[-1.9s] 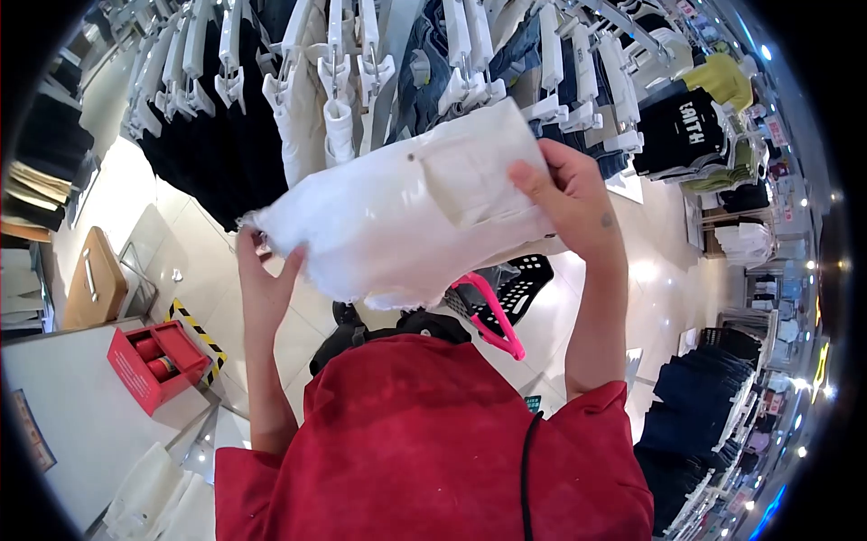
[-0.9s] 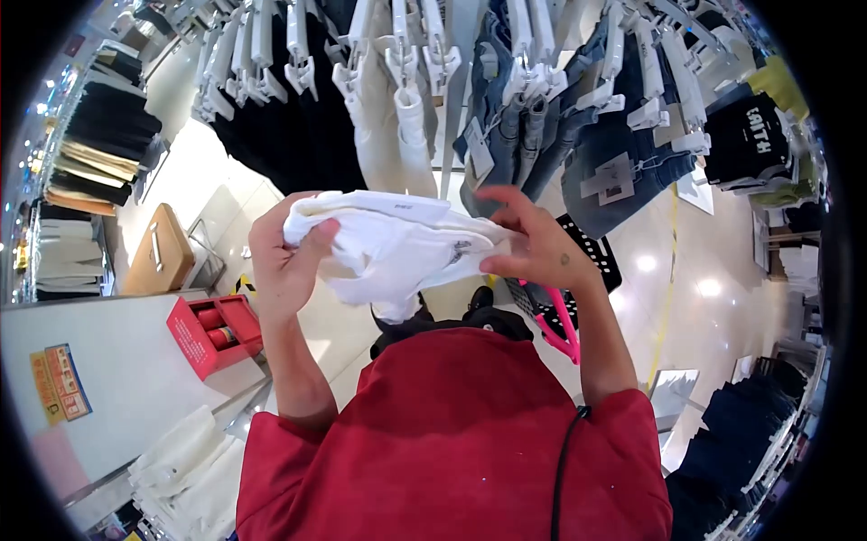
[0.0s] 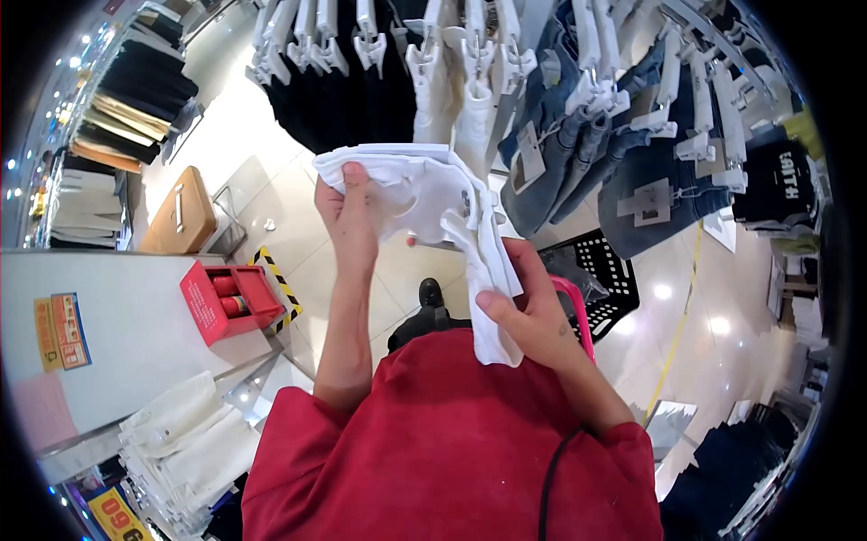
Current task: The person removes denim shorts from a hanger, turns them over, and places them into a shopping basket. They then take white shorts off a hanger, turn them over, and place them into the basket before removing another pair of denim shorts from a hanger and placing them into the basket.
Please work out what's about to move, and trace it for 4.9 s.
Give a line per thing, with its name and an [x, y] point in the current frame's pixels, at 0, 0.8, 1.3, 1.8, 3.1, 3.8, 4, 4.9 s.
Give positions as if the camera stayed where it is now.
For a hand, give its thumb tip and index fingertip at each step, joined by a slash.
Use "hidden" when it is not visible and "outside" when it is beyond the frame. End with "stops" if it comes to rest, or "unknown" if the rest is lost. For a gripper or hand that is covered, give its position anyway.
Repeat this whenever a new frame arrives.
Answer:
white denim shorts: [436, 210] [426, 275] [418, 274] [431, 233] [423, 250] [397, 256] [412, 278] [460, 234]
left hand: [351, 164]/[360, 159] [433, 189]/[453, 173] [396, 181]/[442, 180] [281, 300]/[345, 223] [313, 176]/[319, 178] [400, 227]/[412, 203] [458, 244]/[470, 206] [359, 242]/[364, 228]
right hand: [481, 296]/[492, 246] [555, 222]/[556, 170] [495, 234]/[486, 219] [538, 193]/[529, 184] [536, 314]/[524, 275] [537, 275]/[551, 221] [463, 255]/[455, 205] [612, 135]/[600, 125]

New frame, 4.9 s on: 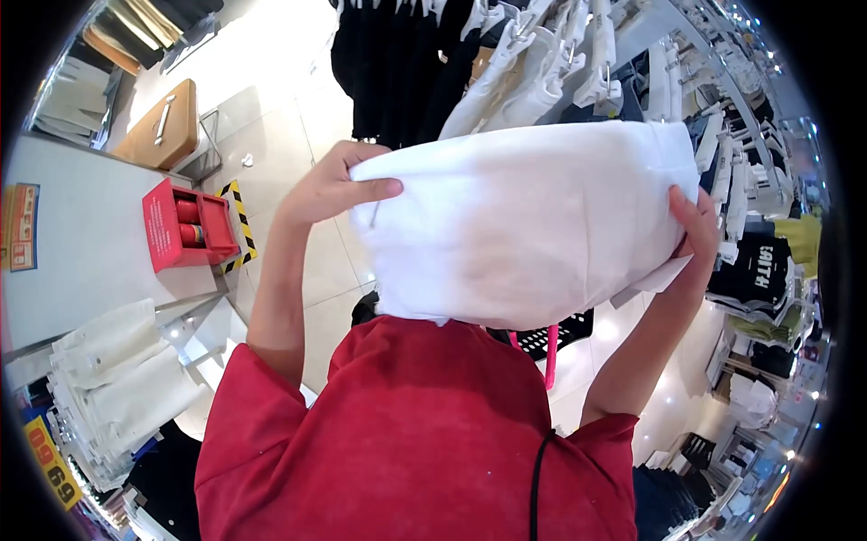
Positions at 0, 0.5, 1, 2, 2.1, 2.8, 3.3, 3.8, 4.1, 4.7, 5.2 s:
white denim shorts: [522, 216] [518, 218] [567, 213] [481, 238] [472, 236] [459, 225] [445, 221] [450, 227] [450, 224] [467, 200] [462, 227]
left hand: [404, 191]/[407, 179] [375, 180]/[387, 171] [425, 192]/[438, 134] [414, 124]/[417, 135] [395, 128]/[398, 136] [330, 110]/[330, 125] [329, 114]/[332, 123] [358, 111]/[369, 121] [379, 103]/[411, 101] [438, 158]/[454, 141] [414, 187]/[426, 196]
right hand: [680, 184]/[663, 170] [662, 191]/[643, 183] [611, 202]/[593, 205] [496, 249]/[516, 194] [492, 256]/[512, 200] [536, 269]/[534, 253] [530, 264]/[520, 239] [493, 280]/[507, 231] [543, 282]/[488, 271] [534, 263]/[538, 245] [493, 255]/[497, 237]

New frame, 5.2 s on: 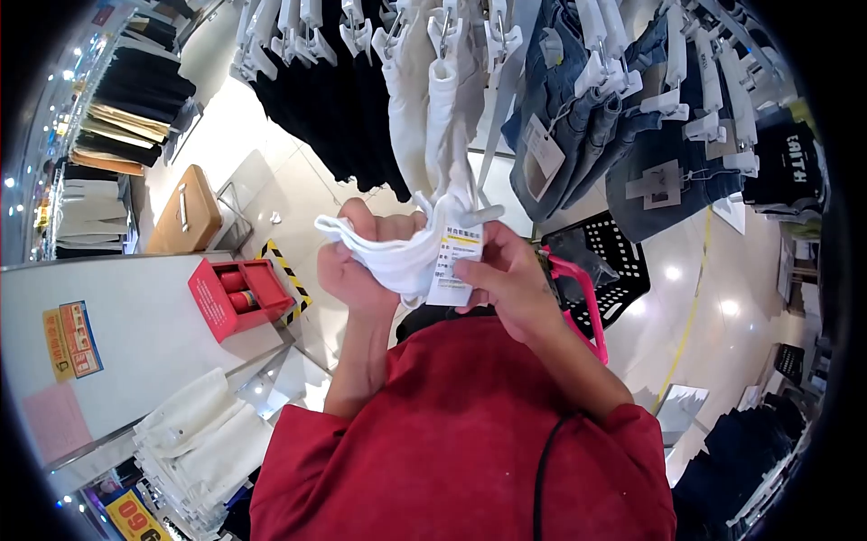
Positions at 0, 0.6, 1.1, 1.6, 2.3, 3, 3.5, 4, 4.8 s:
left hand: [341, 241]/[360, 242] [340, 214]/[352, 217] [333, 216]/[349, 219] [333, 217]/[351, 218] [332, 223]/[349, 226] [332, 221]/[348, 226] [330, 224]/[349, 225] [332, 219]/[350, 224] [328, 227]/[347, 226]
right hand: [454, 270]/[462, 245] [487, 281]/[484, 247] [492, 283]/[481, 244] [494, 288]/[479, 247] [490, 294]/[478, 250] [493, 291]/[477, 250] [496, 285]/[475, 250] [488, 286]/[468, 252] [515, 265]/[503, 261]

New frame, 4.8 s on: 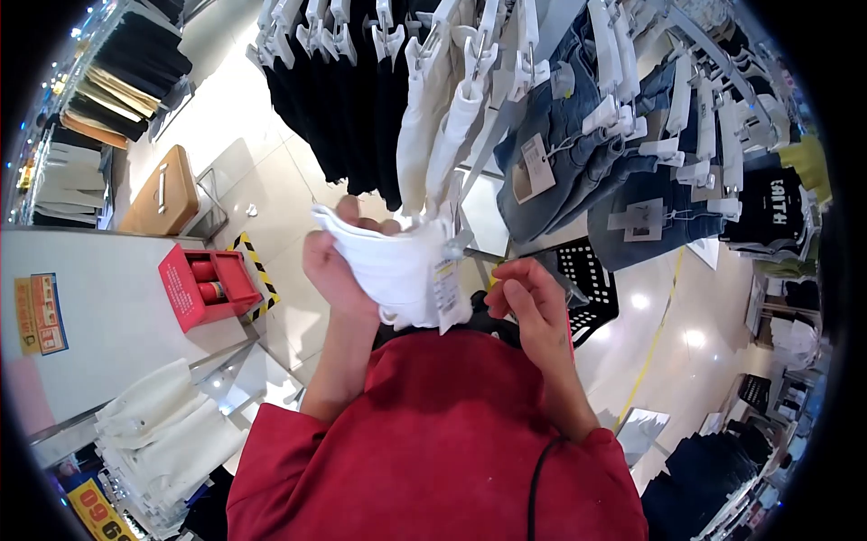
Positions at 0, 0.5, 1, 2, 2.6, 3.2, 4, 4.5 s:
white denim shorts: [404, 268] [436, 256] [475, 279] [571, 247] [601, 362] [631, 343] [556, 290] [571, 287]
left hand: [332, 230]/[351, 231] [498, 340]/[514, 303] [434, 248]/[430, 200] [593, 320]/[596, 290] [535, 315]/[538, 353] [604, 328]/[611, 352] [575, 299]/[571, 287] [575, 304]/[572, 292]
right hand: [508, 286]/[496, 281] [528, 276]/[491, 270] [504, 341]/[500, 334] [609, 292]/[606, 263] [709, 367]/[721, 343] [604, 389]/[632, 363] [553, 294]/[553, 282] [558, 307]/[567, 303]

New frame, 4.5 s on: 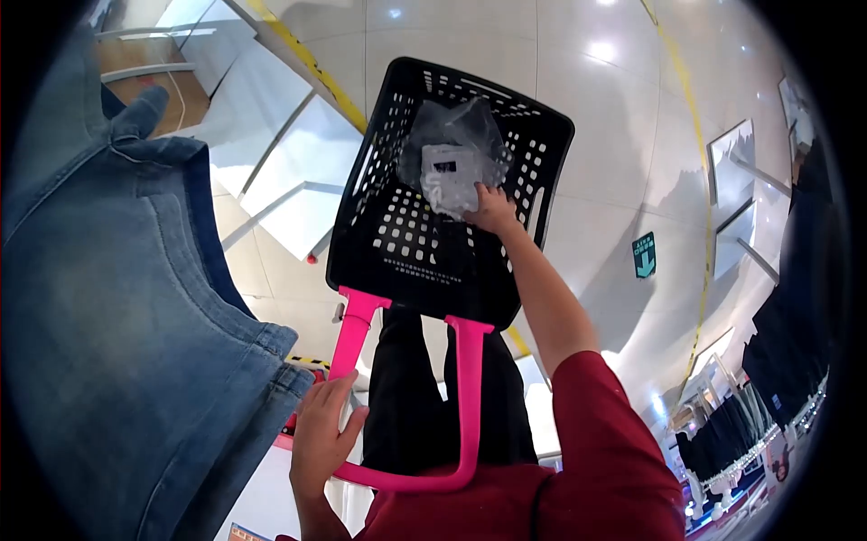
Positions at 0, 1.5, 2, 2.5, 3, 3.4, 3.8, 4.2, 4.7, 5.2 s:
white denim shorts: [454, 176] hidden hidden [385, 206] hidden hidden hidden hidden hidden hidden
light blue denim shorts: [440, 133] [461, 195] [463, 224] [504, 273] [559, 411] hidden outside outside outside [249, 510]
clear plastic bag: [458, 135] [468, 209] [473, 217] [507, 239] [518, 239] [476, 218] [497, 247] [453, 274] [395, 308] [340, 339]
left hand: [364, 410]/[354, 378] [478, 282]/[478, 258] [441, 283]/[430, 248] [325, 233]/[370, 215] [398, 226]/[401, 223] [332, 214]/[324, 213] [435, 289]/[413, 235] outside outside outside
right hand: [468, 215]/[481, 186] [455, 201]/[453, 188] [442, 238]/[441, 221] [471, 294]/[471, 266] [566, 513]/[604, 453] unknown

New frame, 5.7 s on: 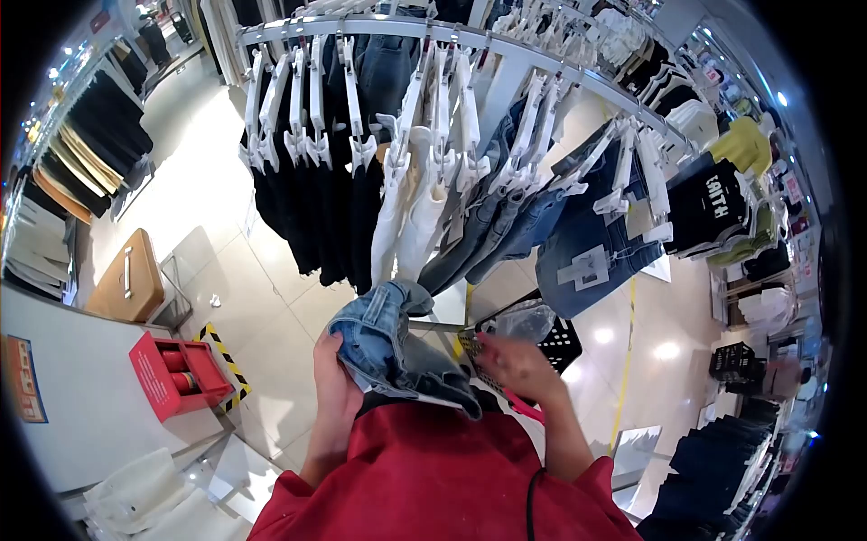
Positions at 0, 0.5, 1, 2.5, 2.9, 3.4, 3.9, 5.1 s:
light blue denim shorts: [390, 345] [426, 353] [444, 347] [470, 352] [492, 349] [509, 348] [484, 343] [469, 356]
white clip hanger: [625, 157] [625, 157] [625, 157] [625, 157] [640, 162] [634, 155] [625, 274] [526, 359]
left hand: [335, 328]/[357, 312] [396, 346]/[408, 355] [423, 351]/[427, 361] [448, 355]/[453, 348] [467, 345]/[474, 343] [490, 345]/[492, 336] [448, 324]/[458, 321] [528, 352]/[509, 326]
right hand: [484, 363]/[485, 343] [541, 237]/[546, 198] [627, 224]/[632, 204] [630, 186]/[657, 179] [651, 201]/[653, 190] [645, 184]/[650, 186] [653, 323]/[653, 305] [512, 355]/[513, 327]

